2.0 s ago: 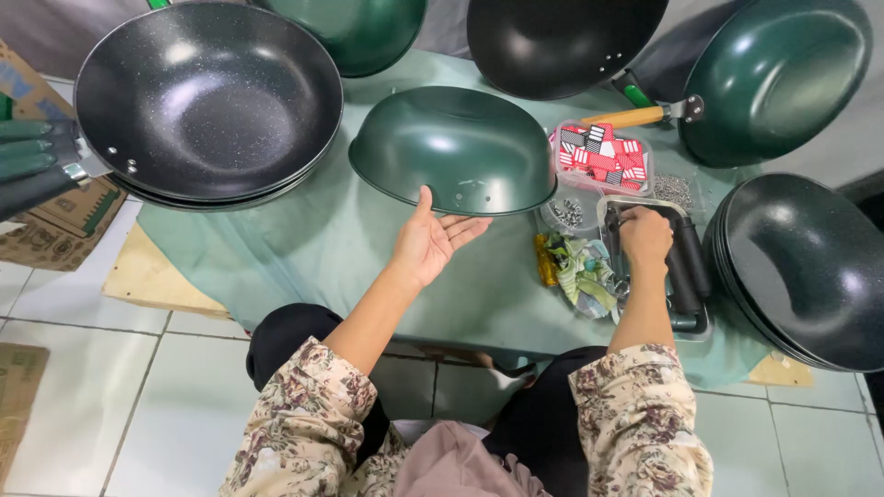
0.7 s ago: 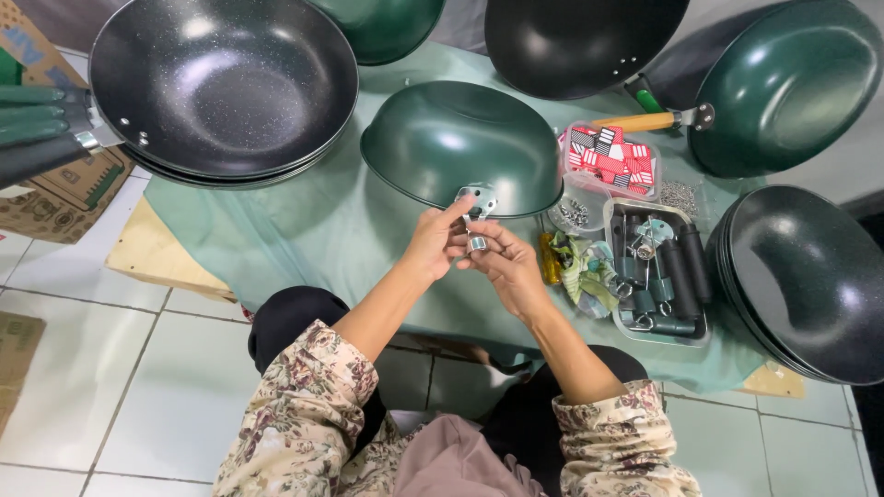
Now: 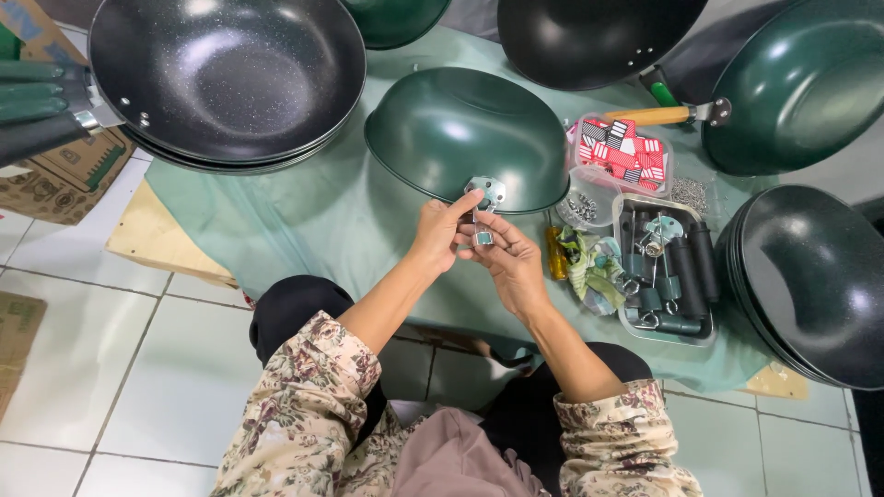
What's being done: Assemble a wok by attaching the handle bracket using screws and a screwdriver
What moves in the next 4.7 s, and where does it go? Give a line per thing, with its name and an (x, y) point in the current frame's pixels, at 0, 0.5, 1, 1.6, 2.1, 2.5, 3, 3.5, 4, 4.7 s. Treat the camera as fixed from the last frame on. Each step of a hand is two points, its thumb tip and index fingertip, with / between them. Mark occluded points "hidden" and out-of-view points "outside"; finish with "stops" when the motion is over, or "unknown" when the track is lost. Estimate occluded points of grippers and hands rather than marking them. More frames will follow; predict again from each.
dark green wok body: (467, 138) (465, 139) (473, 137) (482, 140) (475, 140) (473, 140) (477, 143) (485, 150) stops
left hand: (479, 197)/(475, 209) (478, 194)/(472, 203) (491, 190)/(482, 201) (497, 188)/(486, 199) (479, 190)/(472, 201) (482, 185)/(475, 195) (484, 187)/(476, 199) (497, 199)/(487, 212) (497, 191)/(487, 206) (497, 191)/(486, 210)
right hand: (478, 244)/(479, 213) (486, 258)/(483, 206) (606, 203)/(597, 196) (581, 214)/(571, 212) (581, 214)/(580, 211) (596, 189)/(600, 188) (569, 220)/(567, 222) (501, 221)/(507, 202) (504, 188)/(497, 198) (536, 188)/(527, 186)

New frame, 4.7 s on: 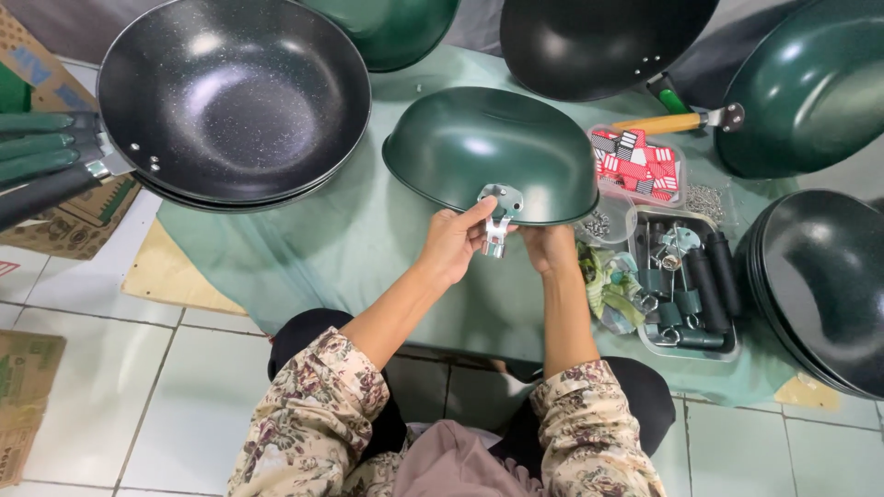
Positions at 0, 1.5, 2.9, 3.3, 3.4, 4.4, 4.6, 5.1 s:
small steel nut: hidden hidden hidden (582, 135) (538, 157) (486, 201) (488, 200) (493, 200)
left hand: (499, 195)/(490, 213) (485, 205)/(483, 213) stops
right hand: (540, 192)/(531, 190) (599, 223)/(588, 219) (605, 205)/(605, 203) (589, 143)/(590, 128) (540, 166)/(542, 151) (500, 197)/(489, 193) (499, 191)/(492, 186) (492, 200)/(497, 190)

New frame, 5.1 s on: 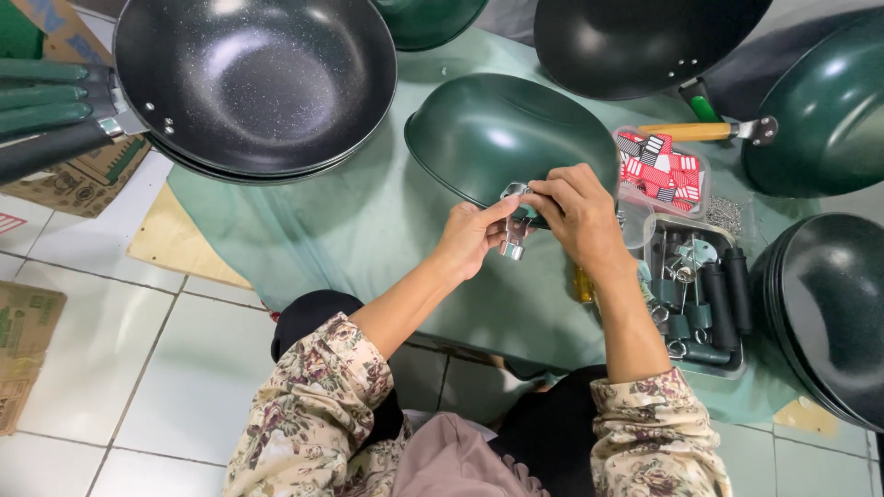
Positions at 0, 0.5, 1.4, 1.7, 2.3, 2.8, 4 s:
right hand: (524, 191)/(530, 182) (523, 195)/(534, 178) (561, 179)/(528, 180) (577, 179)/(539, 186) (566, 183)/(533, 187) (526, 189)/(524, 190) (608, 212)/(612, 209)

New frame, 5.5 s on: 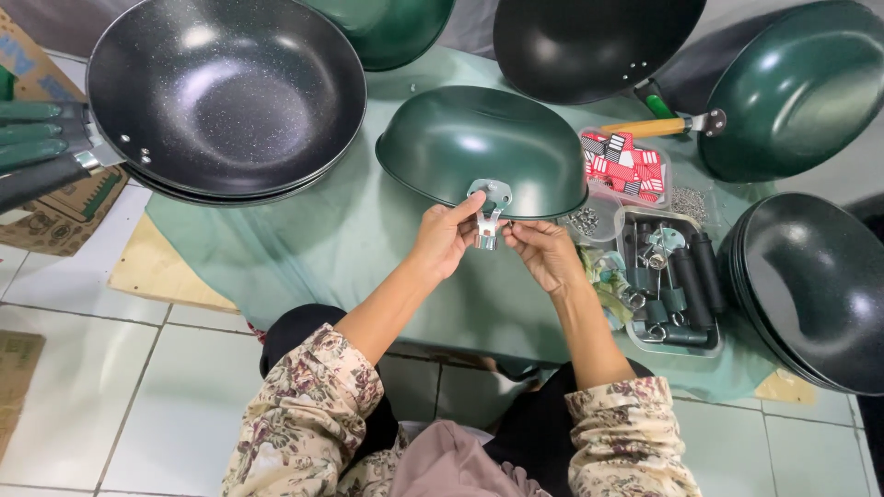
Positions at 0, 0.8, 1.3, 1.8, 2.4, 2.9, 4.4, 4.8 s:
left hand: (483, 190)/(479, 208) (485, 193)/(476, 212) (484, 193)/(473, 212) (484, 200)/(479, 211) (490, 207)/(483, 213) (491, 207)/(483, 211) (479, 214)/(472, 212) (480, 214)/(474, 212)
right hand: (516, 230)/(514, 218) (500, 213)/(508, 195) (501, 209)/(507, 198) (504, 206)/(508, 190) (514, 210)/(512, 191) (518, 207)/(525, 189) (600, 184)/(603, 184) (519, 202)/(521, 199)

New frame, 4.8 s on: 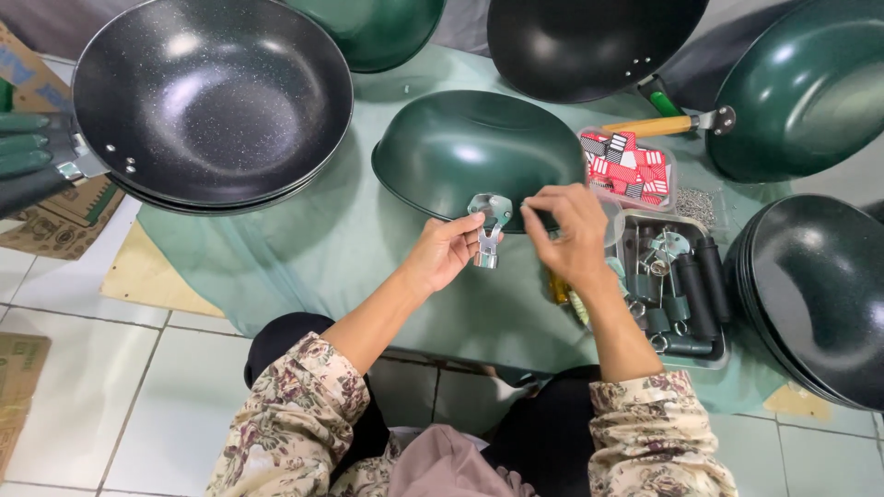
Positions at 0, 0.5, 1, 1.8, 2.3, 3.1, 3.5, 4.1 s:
small steel nut: (524, 206) (506, 214) stops
right hand: (525, 204)/(527, 201) (509, 214)/(510, 212) (512, 215)/(514, 215) (497, 216)/(505, 204) (503, 226)/(510, 208) (550, 223)/(515, 228) (519, 212)/(509, 204) (506, 212)/(516, 208)

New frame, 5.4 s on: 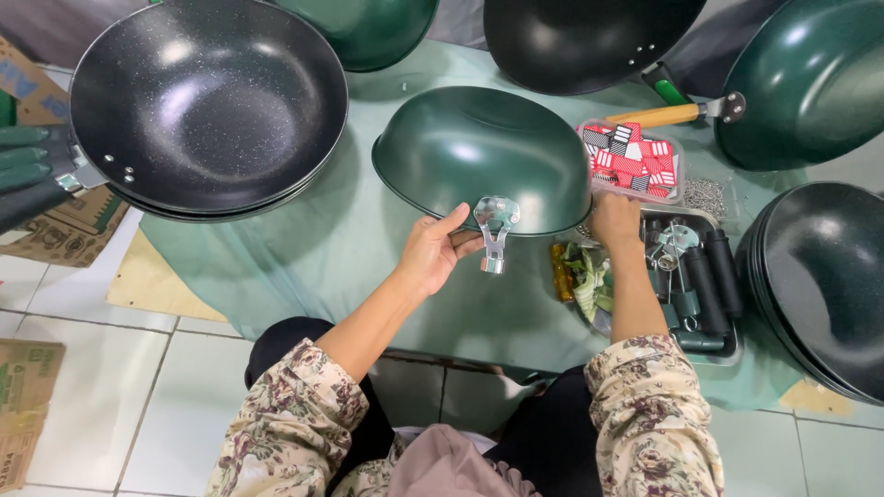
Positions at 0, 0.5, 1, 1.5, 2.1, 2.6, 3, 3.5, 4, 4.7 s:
metal handle bracket: (495, 231) (489, 204) (497, 219) (498, 218) (496, 216) (495, 218) (493, 218) (487, 221) stops
left hand: (463, 209)/(470, 220) (454, 197)/(456, 200) (469, 207)/(466, 208) (475, 204)/(469, 205) (473, 201)/(465, 203) (471, 204)/(461, 203) (468, 205)/(460, 202) (459, 211)/(452, 206) stops
right hand: (601, 211)/(599, 211) (591, 193)/(589, 182) (508, 207)/(513, 190) (488, 197)/(486, 190) (502, 240)/(501, 238) (502, 216)/(501, 217) (545, 222)/(545, 228) (589, 213)/(586, 211) (581, 215)/(588, 211) (583, 218)/(590, 214)

